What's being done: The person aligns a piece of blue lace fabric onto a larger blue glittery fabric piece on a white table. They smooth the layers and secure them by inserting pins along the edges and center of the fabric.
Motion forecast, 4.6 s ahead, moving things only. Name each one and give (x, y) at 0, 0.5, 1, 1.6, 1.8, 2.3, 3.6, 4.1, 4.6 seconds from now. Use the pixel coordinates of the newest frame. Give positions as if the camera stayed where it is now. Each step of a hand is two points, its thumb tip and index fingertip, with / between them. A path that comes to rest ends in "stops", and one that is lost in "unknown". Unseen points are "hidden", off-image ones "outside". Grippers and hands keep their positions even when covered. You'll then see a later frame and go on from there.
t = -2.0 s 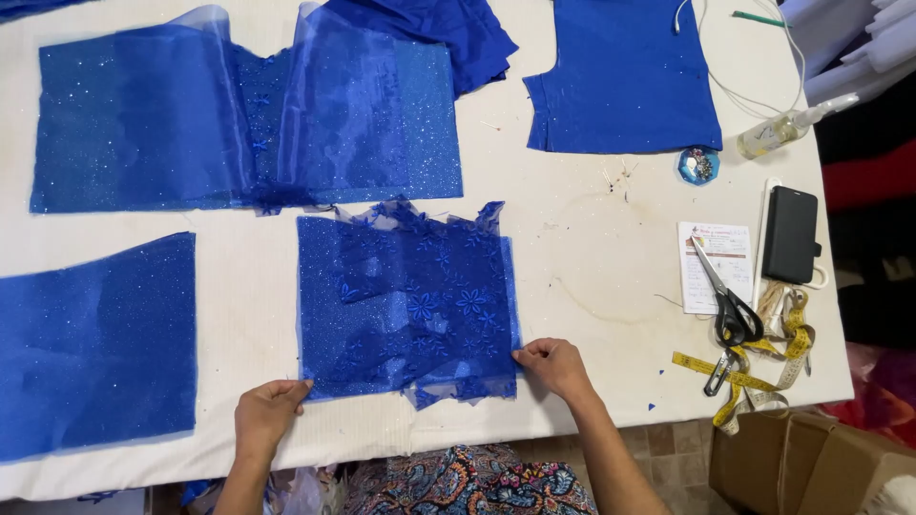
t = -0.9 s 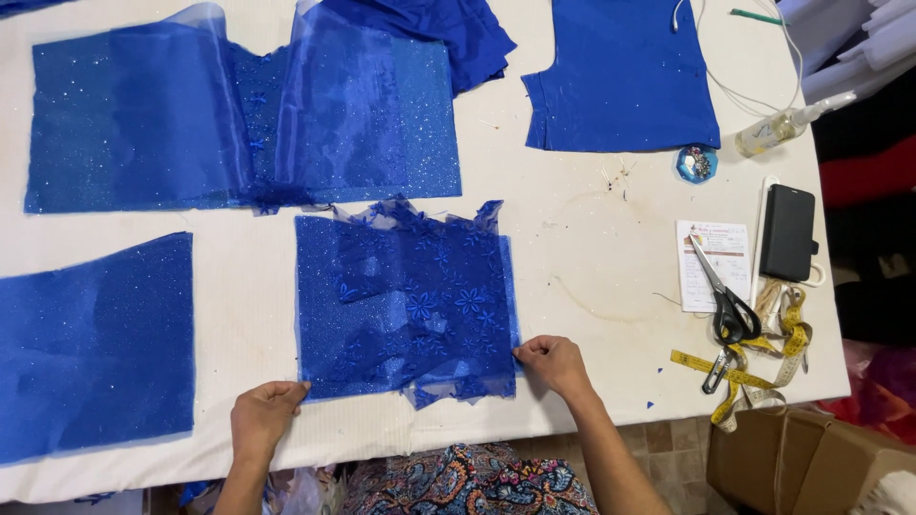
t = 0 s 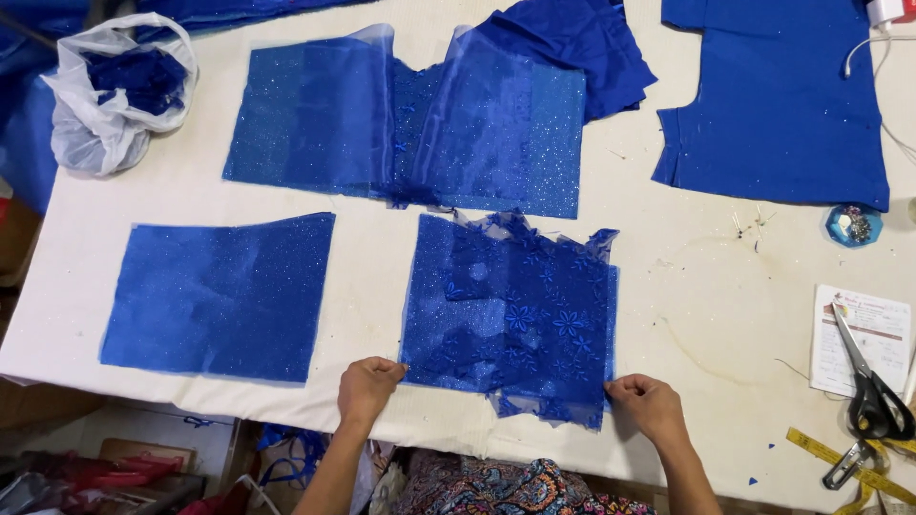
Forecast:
left hand: (405, 365)/(403, 375) (407, 363)/(403, 375) (407, 364)/(399, 374) (409, 364)/(403, 375) (408, 364)/(402, 376) (408, 364)/(402, 378) (421, 352)/(404, 338) (611, 351)/(614, 279) (602, 357)/(609, 278)
right hand: (606, 384)/(610, 394) (607, 382)/(611, 394) (607, 383)/(612, 392) (609, 382)/(613, 391) (609, 383)/(612, 392) (604, 357)/(614, 374) (633, 316)/(626, 314) (607, 394)/(613, 403) (605, 408)/(607, 418)

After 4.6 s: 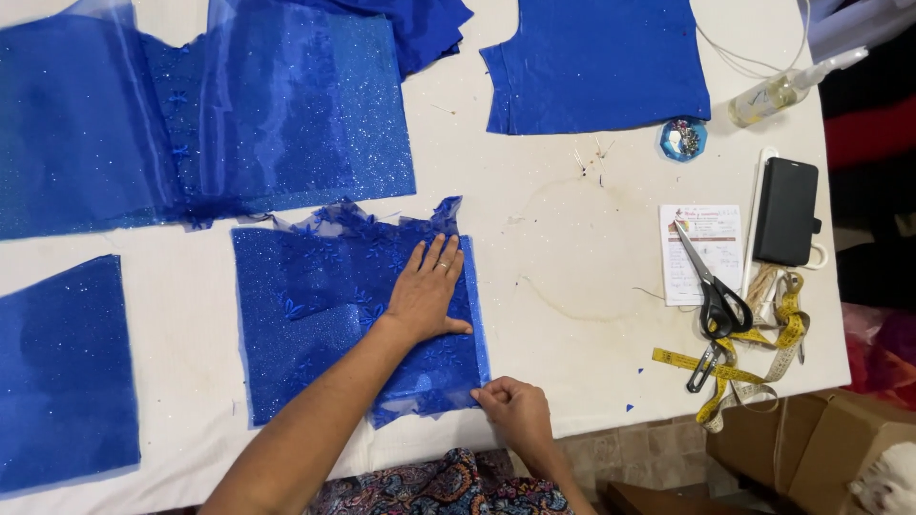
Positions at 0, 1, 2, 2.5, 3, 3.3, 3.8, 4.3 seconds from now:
left hand: (471, 334)/(461, 250) (478, 336)/(464, 252) (426, 341)/(395, 272) (413, 316)/(391, 271) (366, 264)/(367, 251) (391, 378)/(390, 358) (374, 405)/(390, 386) (385, 433)/(390, 397)
right hand: (473, 392)/(476, 403) (480, 346)/(475, 349) (447, 229)/(442, 230) (440, 264)/(435, 256) (391, 295)/(389, 272) (391, 298)/(390, 272) (394, 300)/(392, 274) (484, 404)/(484, 404)

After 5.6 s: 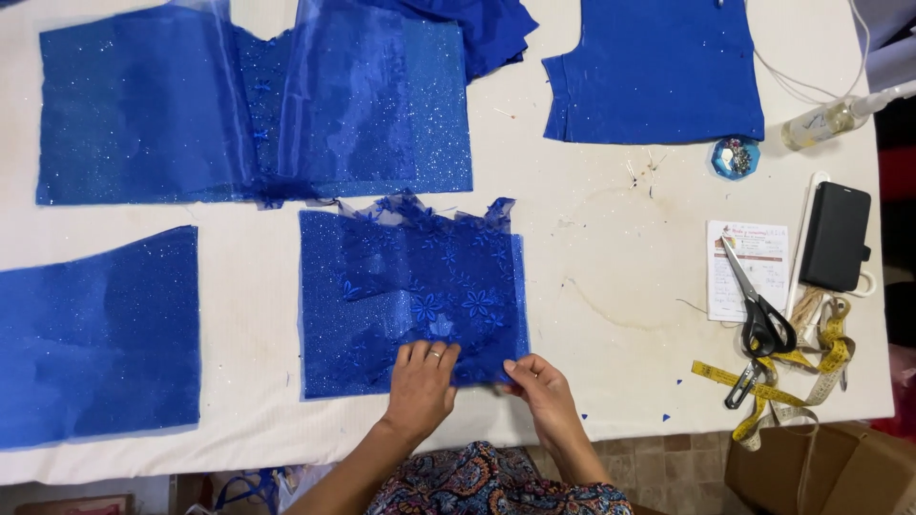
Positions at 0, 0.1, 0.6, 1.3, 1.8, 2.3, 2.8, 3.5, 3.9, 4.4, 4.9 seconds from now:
left hand: (453, 384)/(457, 345) (445, 382)/(452, 347) (452, 353)/(441, 335) (372, 305)/(359, 278) (380, 325)/(362, 242) (377, 250)/(338, 221) (360, 245)/(357, 233) (403, 207)/(407, 205) (405, 280)/(412, 284) (435, 263)/(438, 245) (448, 284)/(441, 260)
right hand: (506, 363)/(513, 376) (508, 363)/(518, 379) (508, 380)/(520, 390) (494, 379)/(509, 366) (493, 364)/(498, 378) (493, 358)/(515, 377) (505, 367)/(523, 372) (507, 227)/(508, 218) (509, 279)/(504, 277) (471, 233)/(484, 226) (473, 253)/(473, 248)

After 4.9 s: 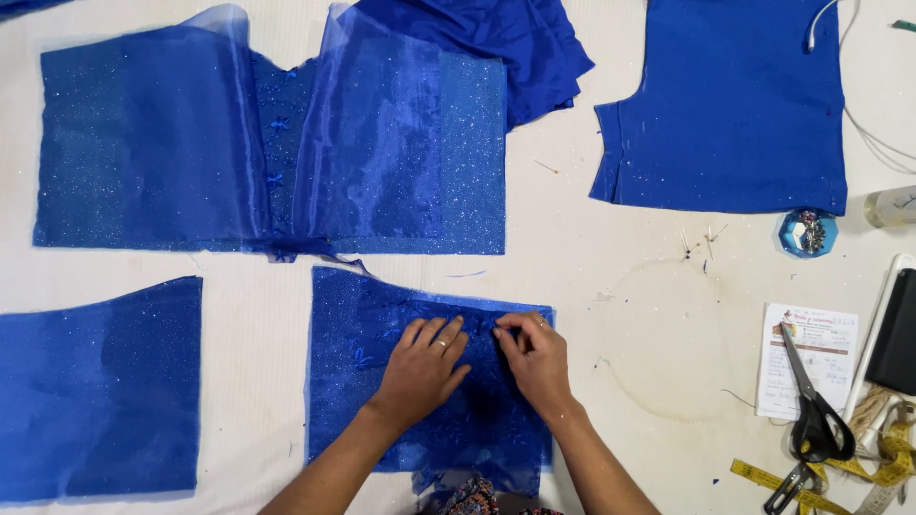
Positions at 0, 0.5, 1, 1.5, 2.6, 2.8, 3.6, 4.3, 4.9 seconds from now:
blue floral lace fabric: (449, 392) (448, 392) (448, 391) (450, 393) (448, 393) (448, 394) (450, 387) (452, 373) (452, 371)
left hand: (470, 364)/(464, 336) (468, 355)/(466, 318) (466, 364)/(459, 353) (458, 381)/(447, 378) (450, 373)/(446, 369) (448, 371)/(447, 372) (447, 315)/(446, 311) (428, 270)/(434, 242) (431, 296)/(436, 288)
right hand: (500, 330)/(500, 325) (488, 364)/(495, 347) (503, 371)/(525, 383) (532, 352)/(540, 345) (518, 371)/(528, 360) (518, 367)/(525, 359) (524, 310)/(530, 300) (541, 280)/(547, 268) (520, 266)/(522, 258)

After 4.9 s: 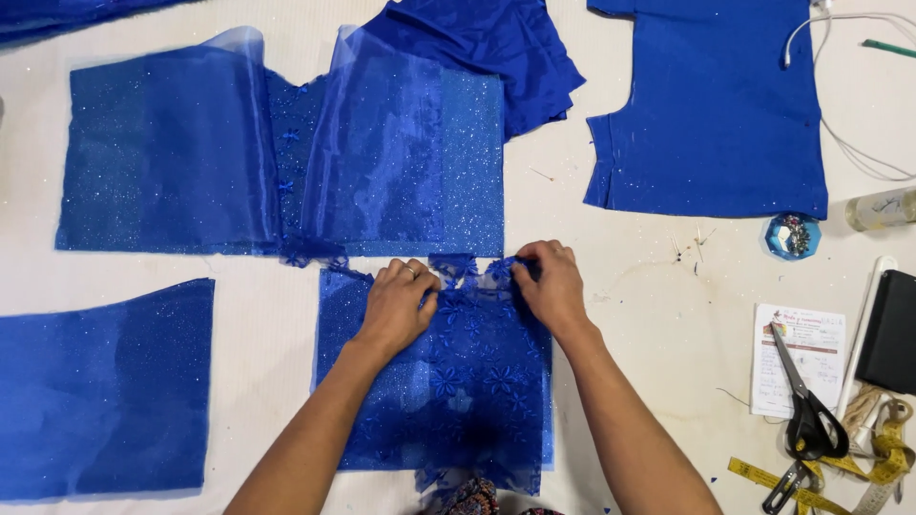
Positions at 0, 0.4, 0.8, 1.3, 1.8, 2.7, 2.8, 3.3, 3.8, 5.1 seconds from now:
left hand: (434, 298)/(438, 291) (445, 272)/(439, 253) (445, 244)/(456, 225) (450, 319)/(441, 305) (433, 253)/(435, 248) (437, 294)/(435, 291) (437, 294)/(437, 288) (437, 320)/(449, 307) (489, 395)/(480, 327) (425, 403)/(422, 360)
right hand: (519, 269)/(520, 262) (474, 319)/(470, 312) (467, 319)/(458, 305) (472, 310)/(464, 273) (473, 312)/(468, 256) (473, 322)/(462, 277) (472, 323)/(461, 280) (492, 327)/(481, 311) (522, 273)/(537, 252) (547, 402)/(552, 397)

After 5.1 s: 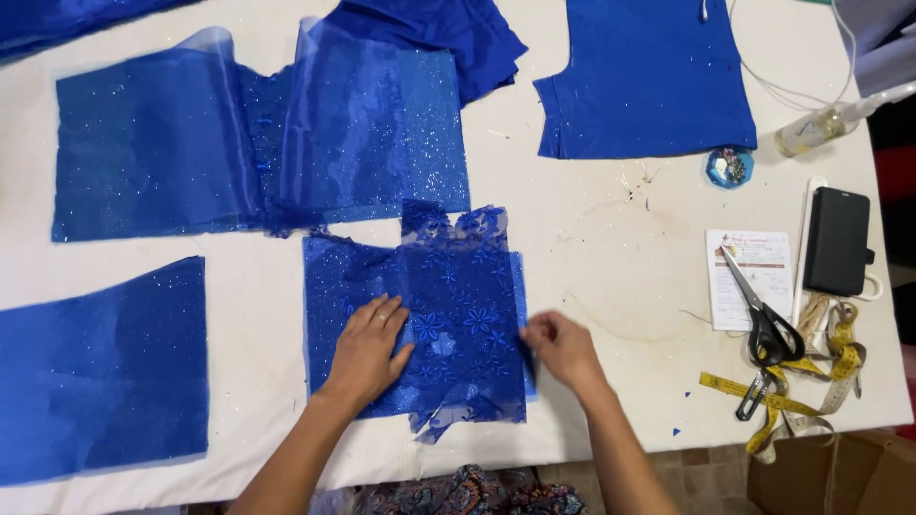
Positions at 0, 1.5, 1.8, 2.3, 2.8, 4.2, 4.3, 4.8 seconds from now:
blue floral lace fabric: (439, 319) (433, 294) (438, 284) (432, 286) (433, 283) stops
left hand: (413, 346)/(406, 308) (455, 357)/(452, 329) (427, 284)/(424, 258) (388, 377)/(389, 355) (410, 305)/(408, 278) (478, 338)/(494, 322) (478, 337)/(498, 321) (485, 335)/(500, 324)
right hand: (524, 331)/(529, 329) (496, 295)/(492, 310) (504, 272)/(503, 284) (485, 340)/(496, 314) (490, 333)/(505, 315) (518, 256)/(521, 257) stops

